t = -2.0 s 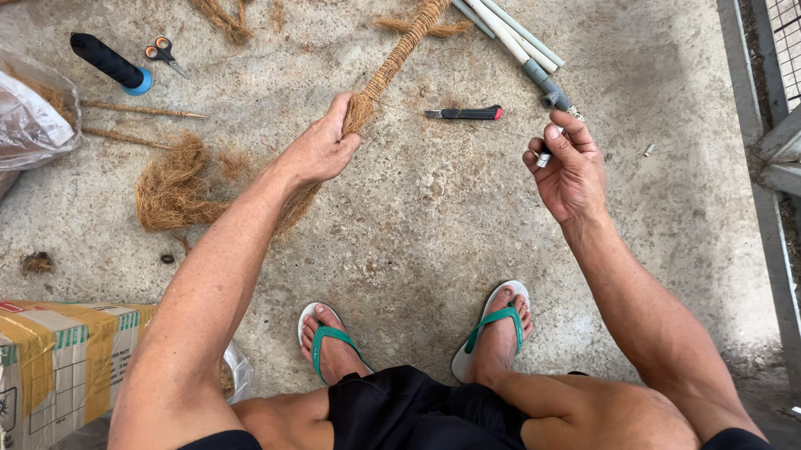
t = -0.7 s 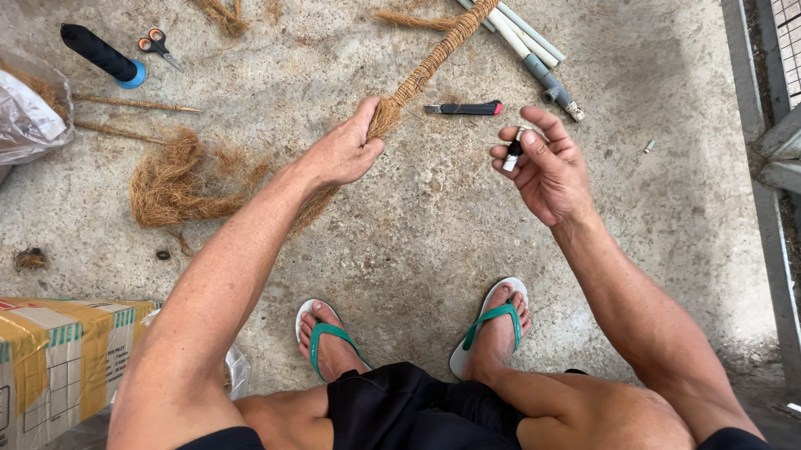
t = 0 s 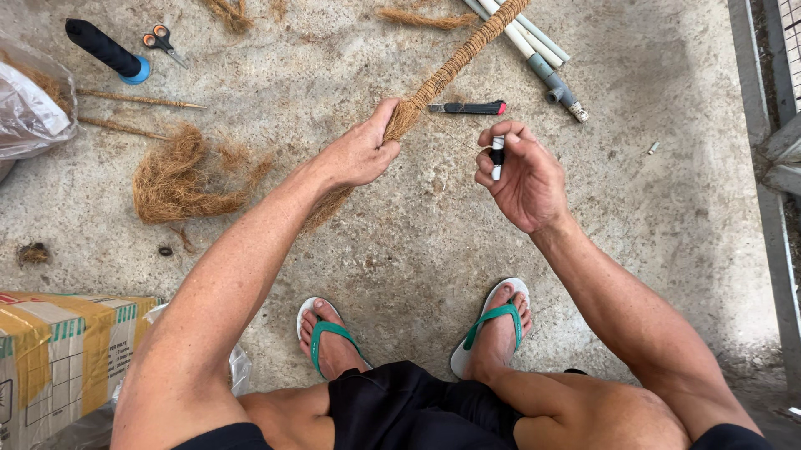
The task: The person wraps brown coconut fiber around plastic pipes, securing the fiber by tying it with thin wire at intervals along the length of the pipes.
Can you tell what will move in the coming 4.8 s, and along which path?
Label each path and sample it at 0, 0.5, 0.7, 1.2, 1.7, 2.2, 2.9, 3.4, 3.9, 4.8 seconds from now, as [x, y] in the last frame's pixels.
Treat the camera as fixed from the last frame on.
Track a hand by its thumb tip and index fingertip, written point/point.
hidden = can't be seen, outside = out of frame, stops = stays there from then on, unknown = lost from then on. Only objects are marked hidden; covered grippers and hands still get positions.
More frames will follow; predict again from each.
coconut fiber-wrapped pipe: [419, 99] [428, 93] [445, 87] [461, 66] [466, 77] [462, 77] [469, 82] [478, 78] [480, 73] [478, 90]
small white tube spool of black wire: [497, 156] [484, 160] [501, 145] [509, 133] [555, 116] [538, 119] [528, 122] [515, 123] [513, 123] [508, 123]
left hand: [390, 148]/[398, 106] [404, 145]/[415, 99] [424, 146]/[427, 95] [445, 135]/[451, 70] [449, 146]/[452, 81] [446, 146]/[450, 86] [452, 152]/[456, 90] [463, 142]/[459, 82] [458, 139]/[459, 80] [452, 159]/[467, 95]
right hand: [506, 142]/[500, 132] [496, 141]/[486, 131] [493, 140]/[499, 127] [515, 126]/[503, 108] [607, 96]/[565, 93] [560, 110]/[558, 76] [549, 100]/[526, 67] [528, 94]/[517, 89] [505, 98]/[504, 105] [478, 130]/[495, 94]

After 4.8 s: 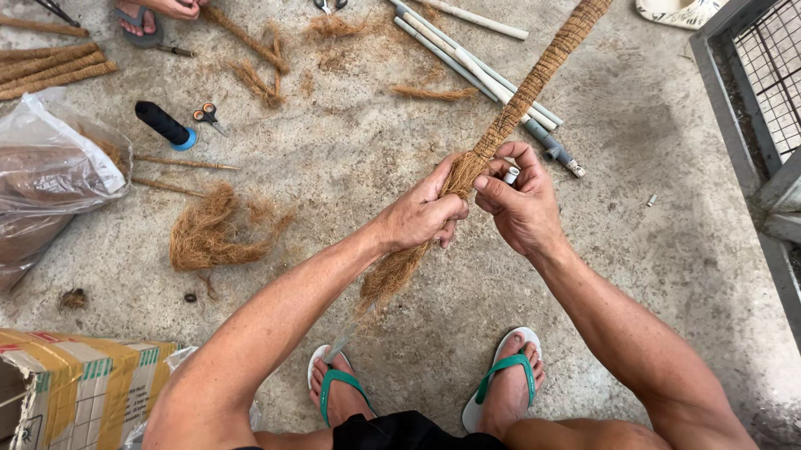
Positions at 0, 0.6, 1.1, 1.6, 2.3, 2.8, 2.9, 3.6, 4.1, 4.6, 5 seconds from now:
coconut fiber-wrapped pipe: [483, 150] [479, 156] [481, 152] [476, 158] [467, 154] [464, 156] [465, 155] [468, 156] [464, 155] [467, 157] [466, 163]
small white tube spool of black wire: [511, 176] [504, 182] [504, 184] [500, 187] [491, 197] [485, 202] [484, 201] [485, 197] stops
left hand: [462, 207]/[475, 154] [470, 196]/[476, 166] [472, 197]/[476, 167] [473, 200]/[474, 179] [468, 227]/[470, 174] [461, 224]/[466, 170] [461, 224]/[465, 173] [458, 211]/[465, 176] [463, 196]/[468, 167] [460, 197]/[463, 190] [459, 209]/[459, 212]
right hand: [484, 183]/[498, 152] [476, 184]/[484, 176] [479, 180]/[481, 179] [473, 183]/[477, 185] [450, 206]/[479, 188] [450, 205]/[454, 197] [453, 202]/[458, 197] [459, 195]/[468, 192] [464, 191]/[473, 164] [466, 191]/[466, 170] [474, 203]/[466, 183]

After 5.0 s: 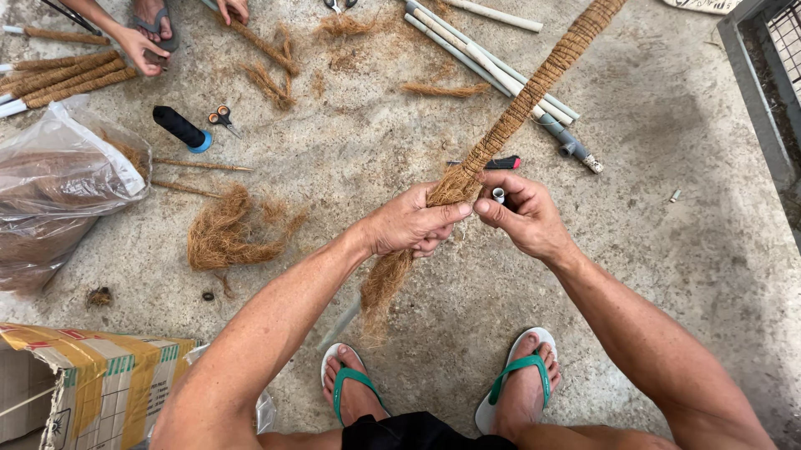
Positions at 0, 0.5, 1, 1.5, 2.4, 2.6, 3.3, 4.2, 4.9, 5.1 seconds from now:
coconut fiber-wrapped pipe: [474, 164] [478, 175] [490, 177] [477, 167] [474, 167] [461, 158] [459, 163] [482, 167] [484, 178] [484, 174]
small white tube spool of black wire: [498, 196] [500, 203] [497, 203] [501, 198] [505, 195] [510, 198] [506, 239] [523, 202] [512, 210] [511, 212]
left hand: [467, 211]/[468, 214] [473, 218]/[462, 226] [474, 221]/[476, 217] [471, 219]/[471, 206] [474, 209]/[474, 192] [465, 196]/[462, 193] [468, 201]/[457, 214] [478, 237]/[471, 223] [478, 249]/[479, 223] [480, 248]/[479, 223]
right hand: [484, 204]/[476, 185] [471, 206]/[480, 200] [463, 211]/[470, 192] [460, 206]/[475, 193] [468, 202]/[476, 199] [486, 194]/[481, 183] [468, 221]/[477, 211] [486, 201]/[480, 181] [480, 206]/[484, 200] [482, 207]/[477, 196]

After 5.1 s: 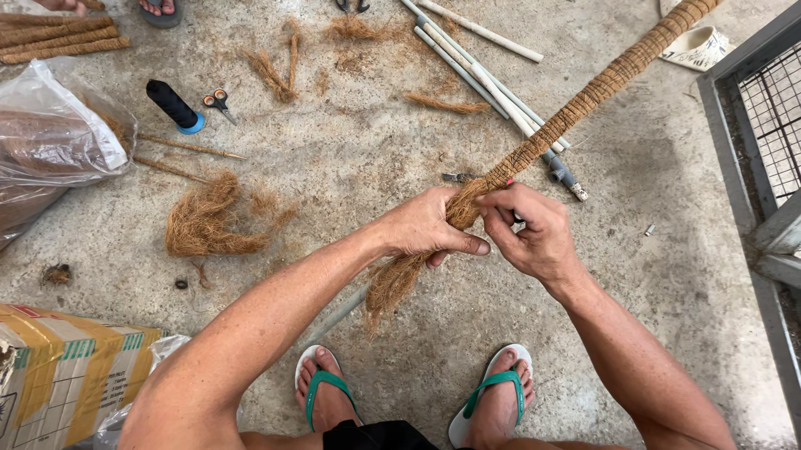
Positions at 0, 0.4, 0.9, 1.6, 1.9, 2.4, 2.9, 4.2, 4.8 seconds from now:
coconut fiber-wrapped pipe: [493, 180] [494, 176] [493, 181] [489, 182] [495, 191] [496, 189] [507, 208] [505, 188] [461, 160]
small white tube spool of black wire: [517, 219] [512, 215] [511, 213] [529, 221] [528, 217] [523, 211] [529, 212] hidden [526, 200]
left hand: [484, 252]/[482, 228] [487, 251]/[491, 221] [487, 229]/[491, 215] [473, 228]/[472, 225] [477, 238]/[467, 240] [480, 233]/[458, 240] [483, 252]/[482, 250] [476, 215]/[473, 195] [478, 188]/[459, 194]
right hand: [489, 212]/[485, 201] [477, 219]/[487, 210] [478, 213]/[490, 207] [488, 219]/[496, 207] [486, 217]/[502, 210] [516, 209]/[517, 160] [484, 235]/[493, 192] [474, 198]/[490, 185] [509, 181]/[511, 164]

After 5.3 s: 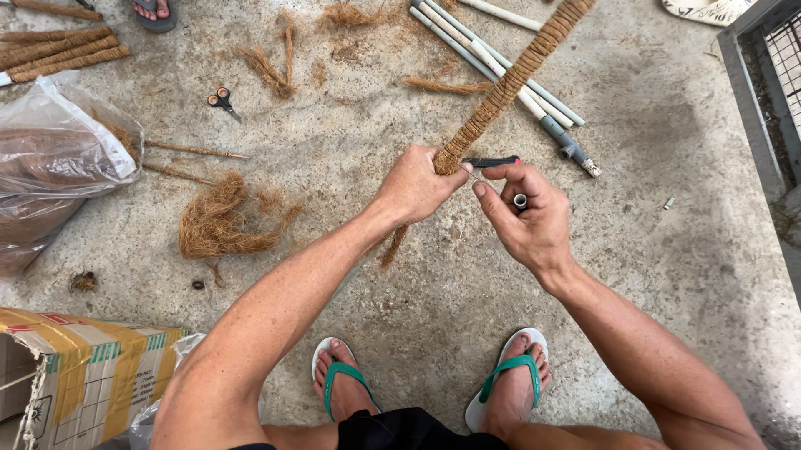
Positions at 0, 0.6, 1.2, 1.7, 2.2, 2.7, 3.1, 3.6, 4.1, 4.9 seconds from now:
coconut fiber-wrapped pipe: [454, 150] [450, 151] [423, 143] [411, 133] [394, 121] [401, 112] [388, 103] [429, 117] [445, 131] [450, 215]
small white tube spool of black wire: [519, 202] [500, 226] [513, 224] [495, 251] [500, 257] [504, 264] [508, 270] hidden hidden [522, 184]
left hand: [465, 171]/[451, 186] [458, 173]/[447, 187] [431, 169]/[424, 180] [415, 155]/[411, 165] [395, 138]/[388, 108] [408, 133]/[402, 139] [416, 120]/[401, 135] [444, 126]/[434, 151] [456, 142]/[446, 137] [425, 198]/[418, 205]
right hand: [480, 189]/[489, 177] [464, 212]/[488, 224] [479, 218]/[512, 242] [459, 243]/[498, 265] [453, 260]/[488, 286] [443, 274]/[476, 295] [478, 249]/[477, 222] [426, 300]/[414, 260] [413, 315]/[405, 270] [483, 179]/[478, 175]

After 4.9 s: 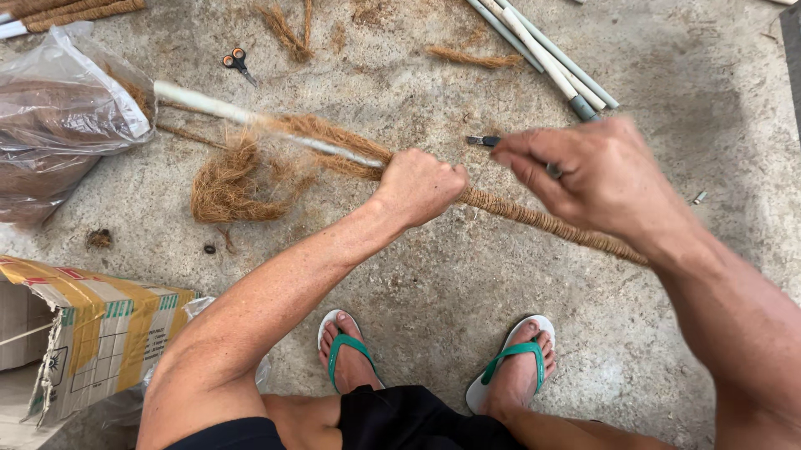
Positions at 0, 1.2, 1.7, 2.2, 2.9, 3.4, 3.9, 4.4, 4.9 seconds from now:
coconut fiber-wrapped pipe: [469, 196] [444, 128] [433, 111] [440, 117] [434, 124] [453, 154] [484, 141] [513, 158] [516, 163]
small white tube spool of black wire: [553, 169] hidden [537, 206] hidden hidden hidden [554, 206] [556, 199] [548, 193]
left hand: [444, 177]/[436, 183] [454, 152]/[437, 163] [456, 136]/[445, 139] [436, 141]/[430, 126] [396, 138]/[401, 144] [430, 172]/[426, 178] [496, 172]/[482, 163] [513, 199]/[502, 175] [519, 199]/[508, 174]
right hand: [511, 160]/[505, 156] [500, 162]/[500, 172] [512, 197]/[527, 211] [479, 226]/[515, 243] [467, 266]/[484, 270] [483, 221]/[518, 243] [511, 197]/[520, 164] [511, 186]/[515, 172] [516, 183]/[531, 178]

